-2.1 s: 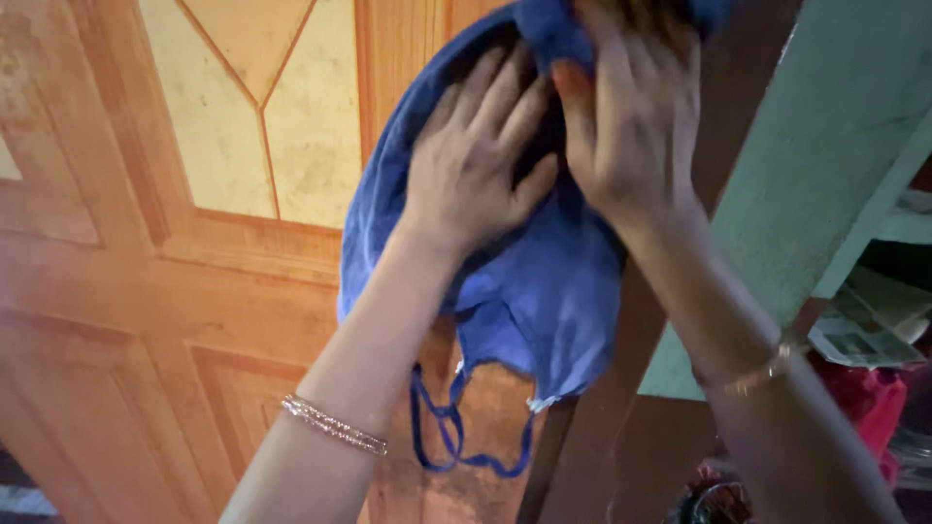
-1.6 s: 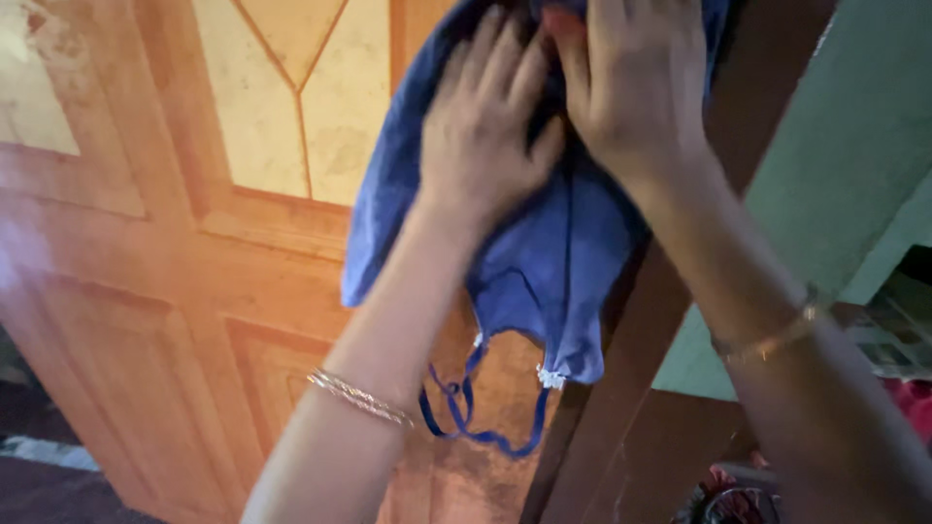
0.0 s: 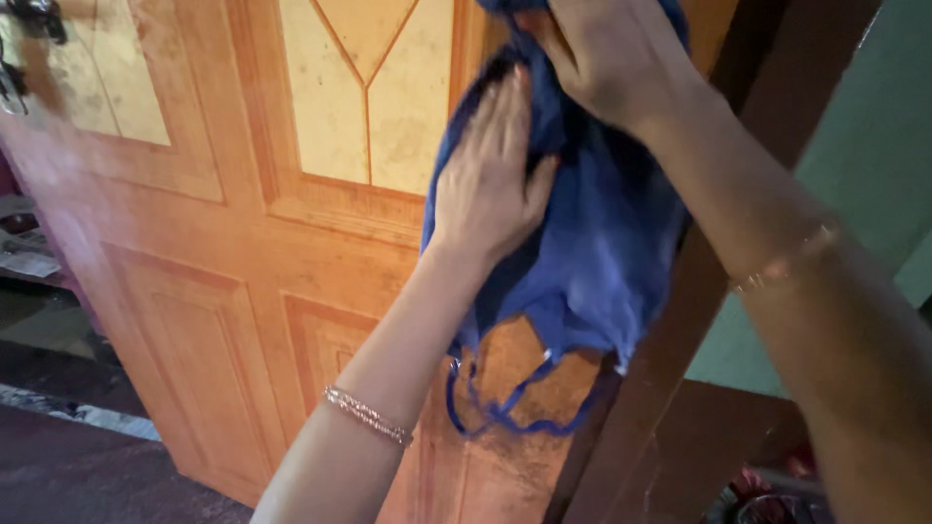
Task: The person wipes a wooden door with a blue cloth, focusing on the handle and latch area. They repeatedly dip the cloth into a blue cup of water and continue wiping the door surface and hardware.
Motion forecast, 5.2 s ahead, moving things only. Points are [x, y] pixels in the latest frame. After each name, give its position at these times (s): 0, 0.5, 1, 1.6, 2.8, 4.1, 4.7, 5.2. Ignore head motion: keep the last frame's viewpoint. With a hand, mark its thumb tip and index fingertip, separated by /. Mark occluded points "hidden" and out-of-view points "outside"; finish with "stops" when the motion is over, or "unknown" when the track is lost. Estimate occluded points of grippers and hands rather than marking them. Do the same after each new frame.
blue cloth with straps: [575, 204] [535, 317] [533, 229] [399, 195] [394, 243] [404, 239] [395, 223] [421, 233]
left hand: [555, 173]/[526, 86] [524, 294]/[500, 245] [529, 177]/[488, 109] [369, 155]/[314, 107] [386, 207]/[342, 165] [393, 225]/[336, 188] [399, 231]/[347, 198] [408, 251]/[359, 214]
right hand: [546, 42]/[542, 9] [522, 248]/[501, 192] unknown

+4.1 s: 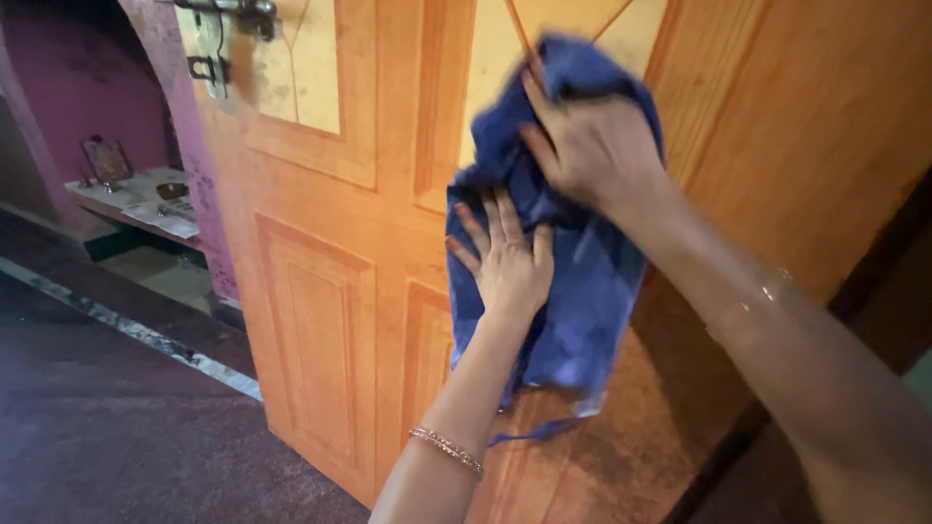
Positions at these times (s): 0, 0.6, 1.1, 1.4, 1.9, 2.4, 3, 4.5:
blue cloth with straps: [565, 240] [554, 224] [585, 235] [534, 274] [587, 250] [587, 198] [715, 285] outside
left hand: [549, 226]/[497, 187] [552, 234]/[503, 198] [559, 255]/[512, 214] [546, 266]/[507, 225] [576, 286]/[536, 228] [581, 192]/[513, 158] [705, 310]/[693, 234] outside
right hand: [527, 135]/[537, 81] [459, 152]/[488, 72] [541, 140]/[567, 48] [446, 191]/[431, 150] [621, 180]/[638, 120] [529, 71]/[522, 5] [763, 221]/[803, 128] outside

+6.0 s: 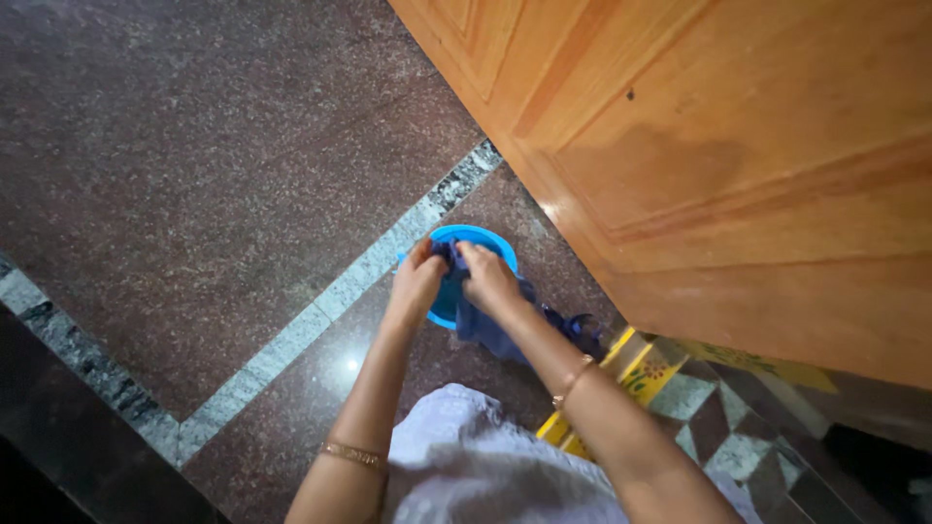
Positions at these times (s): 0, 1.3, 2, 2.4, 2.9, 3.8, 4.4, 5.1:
blue cloth with straps: [488, 309] [482, 310] [494, 322] [490, 318] [501, 310] [482, 327] [542, 316] [708, 343]
left hand: [442, 261]/[445, 236] [483, 295]/[458, 264] [497, 283]/[487, 269] [491, 284]/[473, 275] [470, 269]/[505, 293] [493, 292]/[475, 300] [545, 348]/[536, 308] [727, 293]/[751, 276]
right hand: [470, 276]/[462, 248] [468, 250]/[463, 256] [457, 257]/[462, 236] [453, 250]/[459, 240] [476, 249]/[473, 229] [443, 250]/[455, 253] [571, 322]/[579, 285] [799, 414]/[829, 366]

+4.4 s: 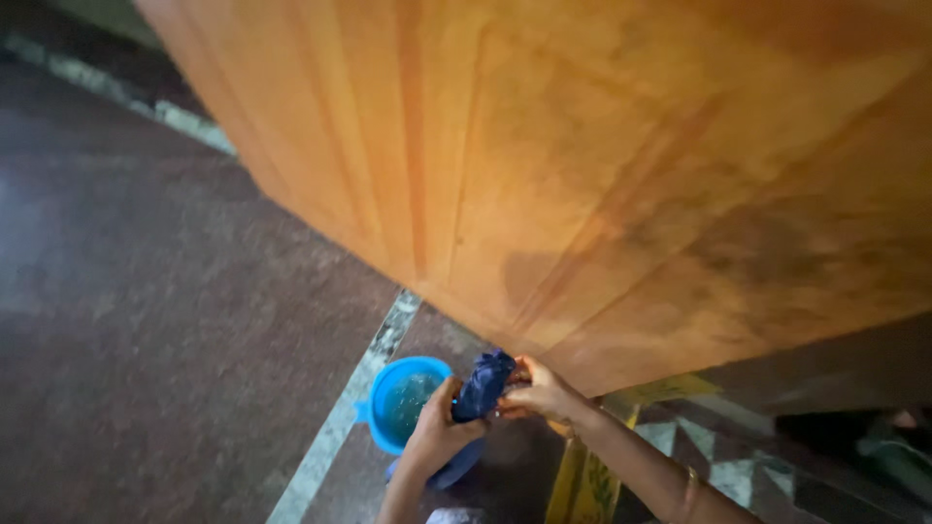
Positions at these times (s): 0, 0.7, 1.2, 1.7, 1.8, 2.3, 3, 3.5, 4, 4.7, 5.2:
blue cloth with straps: [478, 400] [559, 374] [678, 358] [817, 243] [897, 192] outside hidden outside outside outside outside
left hand: [485, 426]/[470, 395] [552, 335]/[563, 318] [679, 212]/[691, 186] outside outside outside unknown
right hand: [503, 396]/[503, 363] [641, 401]/[644, 359] [779, 345]/[786, 250] outside outside outside unknown

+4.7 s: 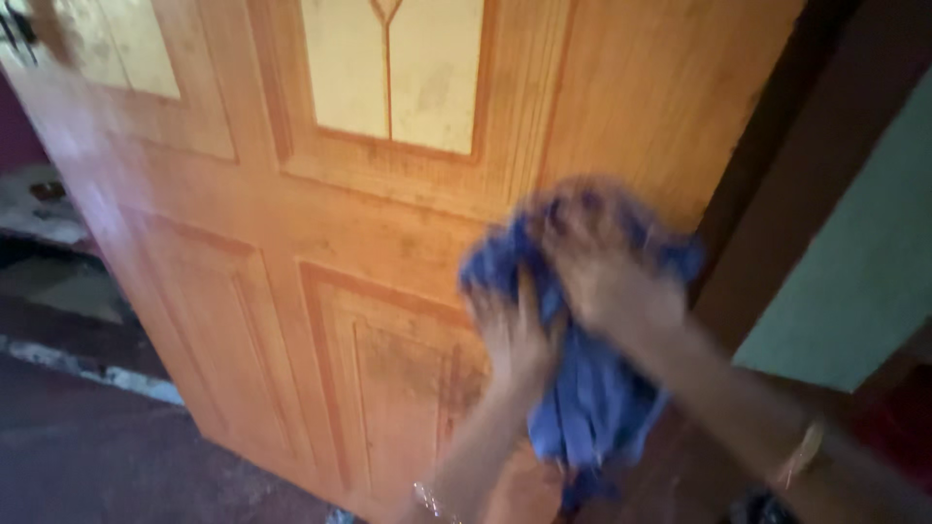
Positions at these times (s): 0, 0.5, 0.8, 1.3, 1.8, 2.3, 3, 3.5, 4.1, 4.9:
blue cloth with straps: [582, 335] [464, 214] [459, 370] [549, 399] [589, 260] [573, 254] [610, 204] [618, 192] [556, 213] outside
left hand: [563, 303]/[519, 254] [430, 149]/[366, 122] [435, 352]/[389, 336] [541, 391]/[501, 351] [577, 196]/[546, 138] [564, 249]/[546, 203] [568, 220]/[567, 186] [573, 205]/[570, 175] [502, 195]/[491, 172] outside
right hand: [554, 270]/[536, 217] [362, 121]/[371, 75] [398, 328]/[368, 295] [534, 366]/[502, 328] [583, 154]/[605, 99] [591, 205]/[567, 132] [646, 187]/[612, 136] [651, 139]/[618, 80] [598, 236]/[589, 201] outside

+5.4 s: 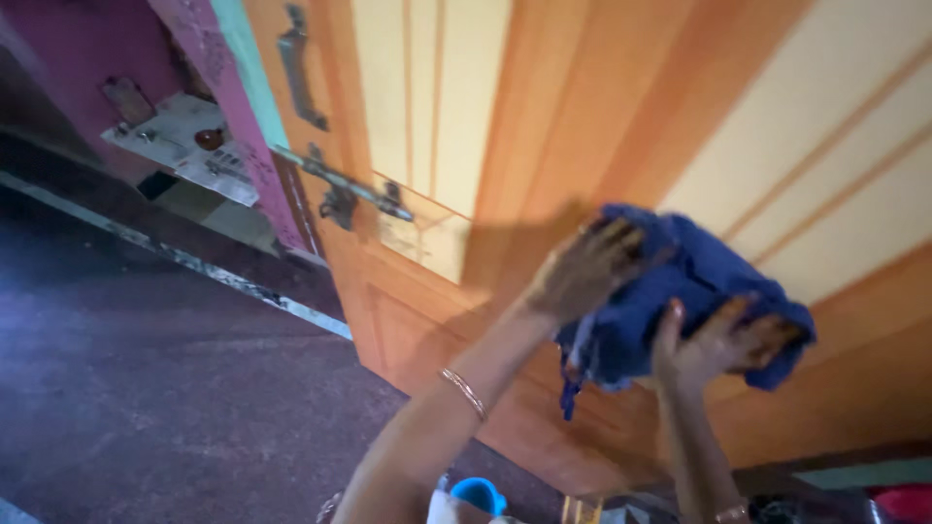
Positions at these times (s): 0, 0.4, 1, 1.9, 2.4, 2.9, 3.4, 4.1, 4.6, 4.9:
blue cloth with straps: [670, 291] [464, 194] [446, 214] [464, 243] [334, 189] [329, 260] [312, 241] [302, 263] [287, 251] [281, 261]
left hand: [625, 272]/[663, 248] [437, 165]/[443, 132] [435, 196]/[430, 156] [435, 251]/[444, 211] [324, 186]/[318, 134] [317, 255]/[327, 231] [314, 223]/[329, 201] [295, 242]/[307, 221] [295, 225]/[300, 197] [291, 230]/[292, 211]
right hand: [675, 304]/[755, 293] [487, 171]/[494, 126] [451, 165]/[437, 129] [489, 260]/[482, 219] [348, 197]/[346, 165] [338, 282]/[340, 261] [301, 276]/[309, 244] [305, 308]/[329, 296] [321, 222]/[344, 221] [316, 225]/[347, 227]

